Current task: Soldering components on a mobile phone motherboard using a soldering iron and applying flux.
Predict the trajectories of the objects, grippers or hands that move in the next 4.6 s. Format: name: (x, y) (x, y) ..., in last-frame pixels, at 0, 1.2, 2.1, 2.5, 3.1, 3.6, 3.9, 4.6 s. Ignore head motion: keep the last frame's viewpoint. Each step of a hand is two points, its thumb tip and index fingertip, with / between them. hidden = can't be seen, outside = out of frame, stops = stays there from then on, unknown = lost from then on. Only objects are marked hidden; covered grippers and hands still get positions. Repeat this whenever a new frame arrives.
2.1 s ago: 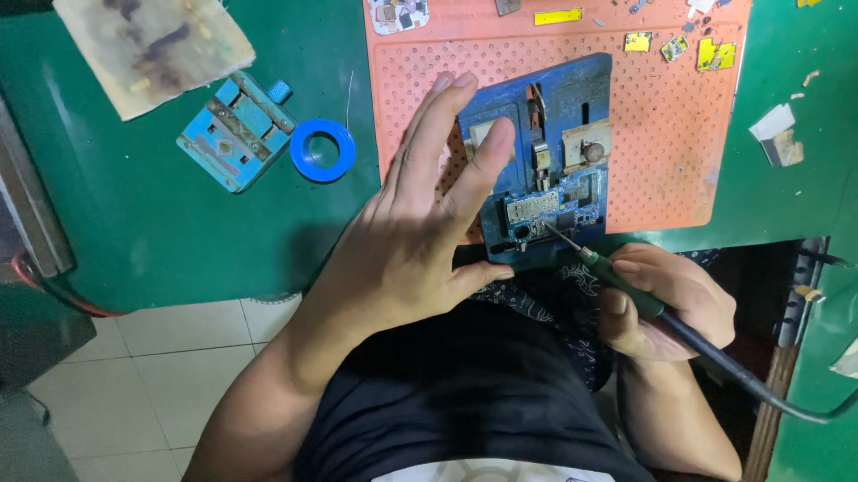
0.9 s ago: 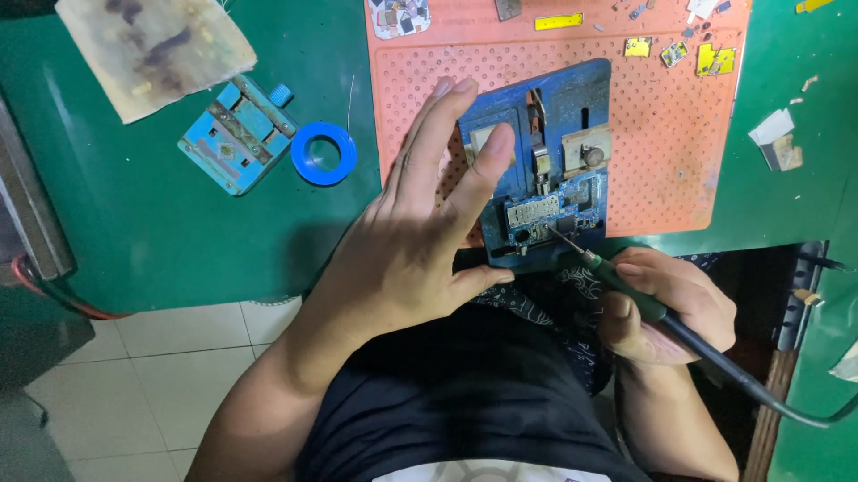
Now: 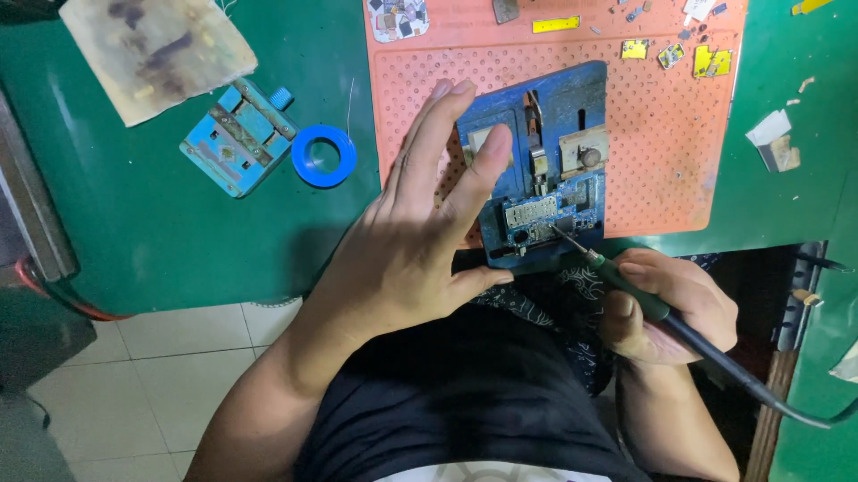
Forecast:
green-handled soldering iron: (654, 307) (746, 310) outside (821, 391) (685, 305) (664, 298) stops
amber flux squeeze bottle: hidden hidden outside hidden (469, 307) (452, 249) (463, 249) (462, 257)
left hand: (515, 278)/(503, 142) (612, 349)/(586, 332) outside (618, 384)/(630, 254) (490, 338)/(437, 254) (494, 296)/(438, 237) (499, 290)/(449, 236) (504, 291)/(447, 241)
right hand: (621, 297)/(631, 275) (715, 300)/(713, 269) outside (779, 371)/(781, 346) (653, 301)/(655, 276) (631, 287)/(636, 266) (626, 282)/(634, 262) (630, 279)/(636, 263)

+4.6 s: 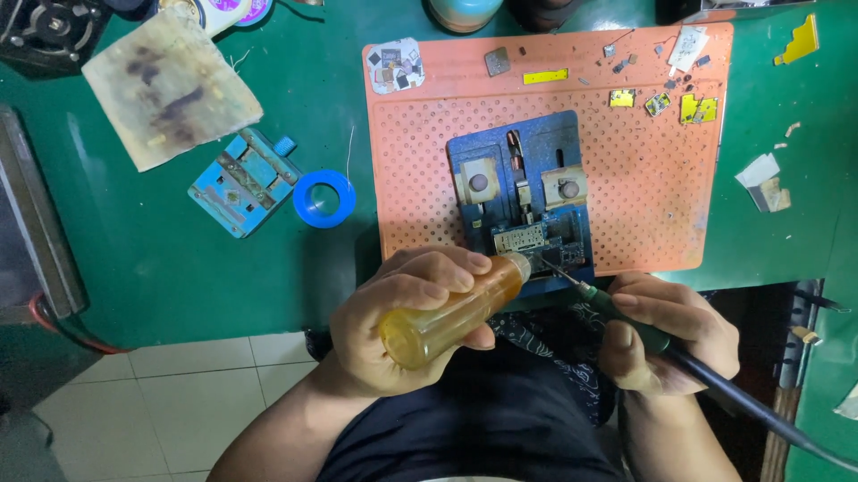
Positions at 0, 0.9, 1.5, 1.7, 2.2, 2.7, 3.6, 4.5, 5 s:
blue PCB holder with clamped motherboard: (521, 202) (521, 202) (521, 202) (521, 202) (521, 202) (521, 202) (541, 198) stops
green-handled soldering iron: (656, 339) (674, 343) (675, 346) (674, 346) (673, 343) (670, 341) (638, 345) (625, 354) (624, 352)
amber flux squeeze bottle: (450, 313) (142, 268) (208, 91) (249, 32) (270, 27) (283, 33) hidden hidden hidden
left hand: (494, 339)/(437, 295) (162, 345)/(35, 339) (238, 191)/outside (308, 91)/outside (312, 71)/outside (523, 348)/(501, 201) (509, 290)/(482, 182) (504, 296)/(483, 184) (503, 297)/(483, 184)
right hand: (620, 323)/(626, 305) (640, 330)/(646, 303) (640, 331)/(650, 304) (642, 333)/(646, 306) (644, 329)/(648, 309) (635, 334)/(640, 308) (606, 332)/(618, 310) (586, 342)/(611, 328) (583, 337)/(605, 326)

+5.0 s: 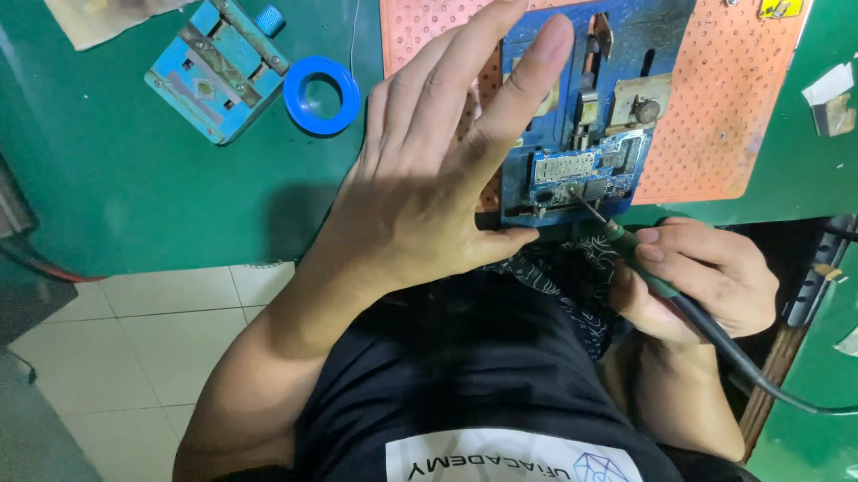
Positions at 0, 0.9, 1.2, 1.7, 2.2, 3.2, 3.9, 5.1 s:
green-handled soldering iron: (665, 287) (683, 277) (684, 277) (683, 277) (681, 278) (685, 278) (682, 282) (663, 286)
right hand: (619, 270)/(645, 259) (657, 270)/(663, 237) (655, 270)/(664, 238) (654, 269)/(663, 237) (653, 268)/(661, 237) (655, 268)/(661, 236) (653, 275)/(664, 244) (621, 268)/(642, 259)

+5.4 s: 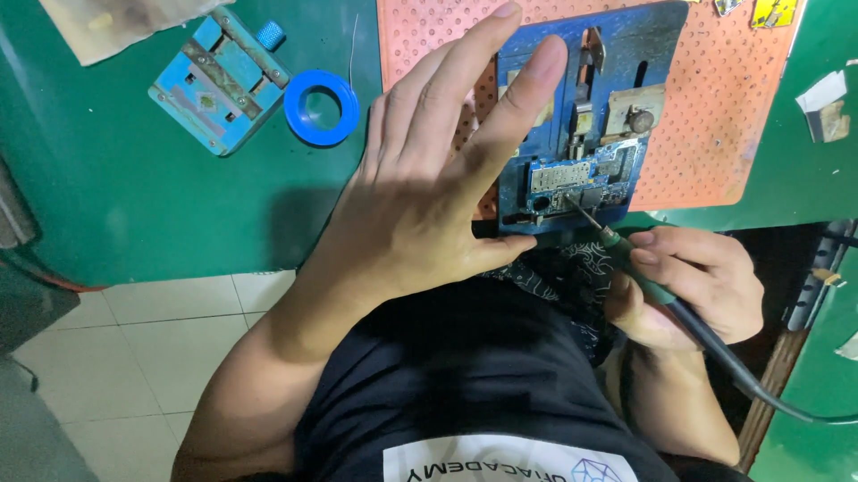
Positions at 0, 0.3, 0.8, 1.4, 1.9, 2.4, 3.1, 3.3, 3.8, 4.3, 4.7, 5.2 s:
blue PCB holder with clamped motherboard: (581, 125) (579, 124) (580, 124) (578, 123) (578, 124) (577, 123) (575, 124) (529, 150) (542, 182) (527, 179) (523, 173) (522, 174)
green-handled soldering iron: (662, 293) (666, 295) (666, 295) (664, 293) (677, 291) (680, 288) (693, 290) (728, 298) (740, 315) (689, 291) (661, 286) (657, 286)
left hand: (535, 231)/(549, 74) (539, 227)/(548, 72) (534, 235)/(546, 70) (537, 234)/(547, 72) (538, 233)/(550, 74) (537, 234)/(550, 75) (539, 232)/(547, 78) (552, 290)/(502, 103) (464, 236)/(591, 97) (522, 227)/(523, 89) (525, 230)/(519, 99) (526, 228)/(510, 95)
right hand: (618, 275)/(641, 263) (623, 274)/(642, 263) (622, 274)/(642, 264) (620, 270)/(640, 262) (647, 282)/(657, 252) (650, 274)/(661, 249) (667, 283)/(669, 249) (699, 293)/(709, 255) (709, 313)/(719, 272) (645, 278)/(672, 254) (612, 273)/(639, 254) (611, 271)/(633, 259)

